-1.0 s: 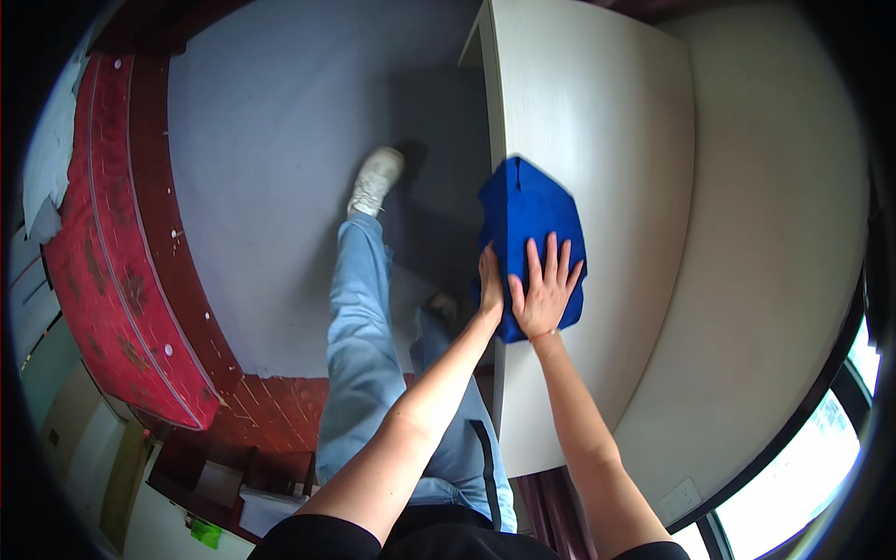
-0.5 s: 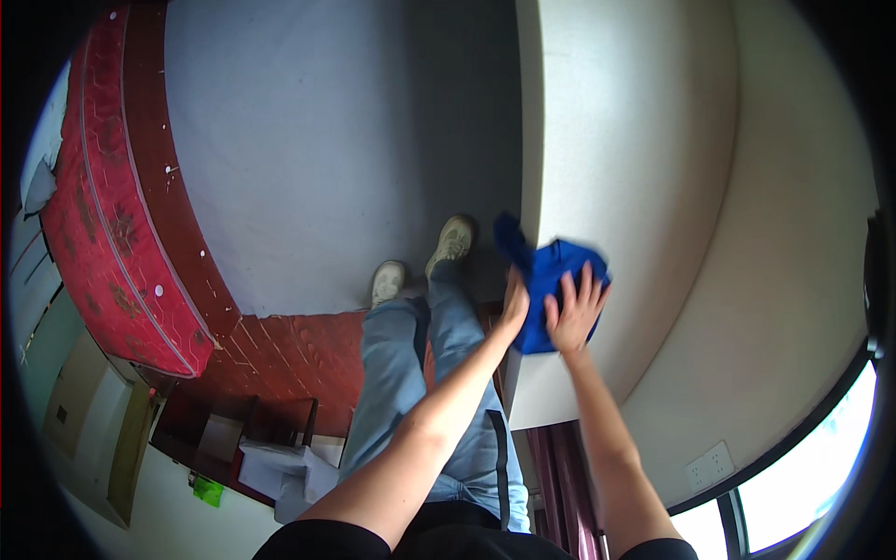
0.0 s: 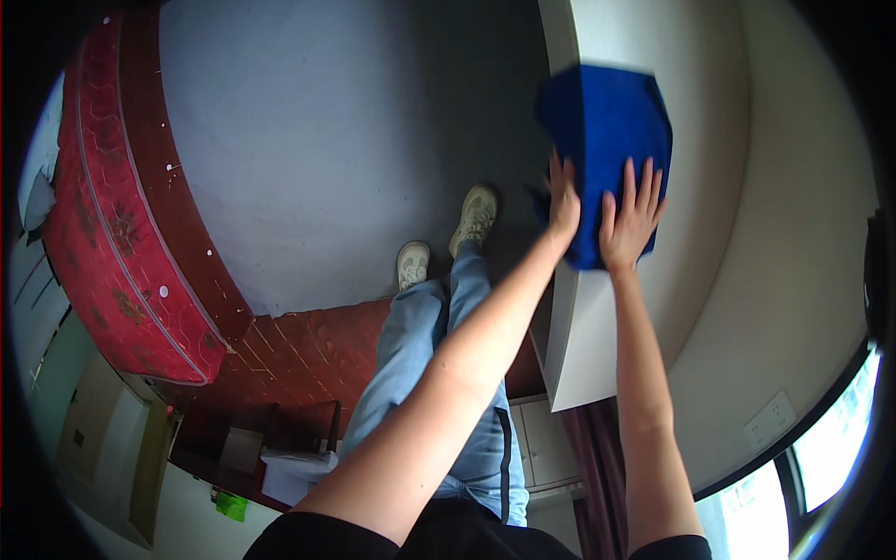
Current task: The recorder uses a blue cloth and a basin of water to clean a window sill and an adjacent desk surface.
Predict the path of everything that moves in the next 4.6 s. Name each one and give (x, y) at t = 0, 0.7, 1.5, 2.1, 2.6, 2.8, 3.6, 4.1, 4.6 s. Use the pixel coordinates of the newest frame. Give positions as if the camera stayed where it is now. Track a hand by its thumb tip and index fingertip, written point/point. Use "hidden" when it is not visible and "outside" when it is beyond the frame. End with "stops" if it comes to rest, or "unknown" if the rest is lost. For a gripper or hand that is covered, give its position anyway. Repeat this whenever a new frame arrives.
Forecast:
blue cloth: (605, 157) (603, 323) (594, 359) (566, 373) (585, 384) (603, 383) (520, 387) (479, 417) (410, 468)
left hand: (577, 178)/(567, 154) (581, 307)/(580, 297) (585, 352)/(576, 325) (545, 382)/(570, 368) (557, 388)/(578, 374) (597, 382)/(621, 371) (519, 388)/(526, 389) (476, 448)/(480, 442) (380, 547)/(387, 554)
right hand: (610, 194)/(632, 163) (589, 353)/(614, 336) (595, 374)/(615, 365) (560, 395)/(556, 373) (608, 401)/(599, 381) (639, 386)/(633, 363) (514, 385)/(514, 372) (471, 410)/(499, 379) (450, 396)/(446, 374)

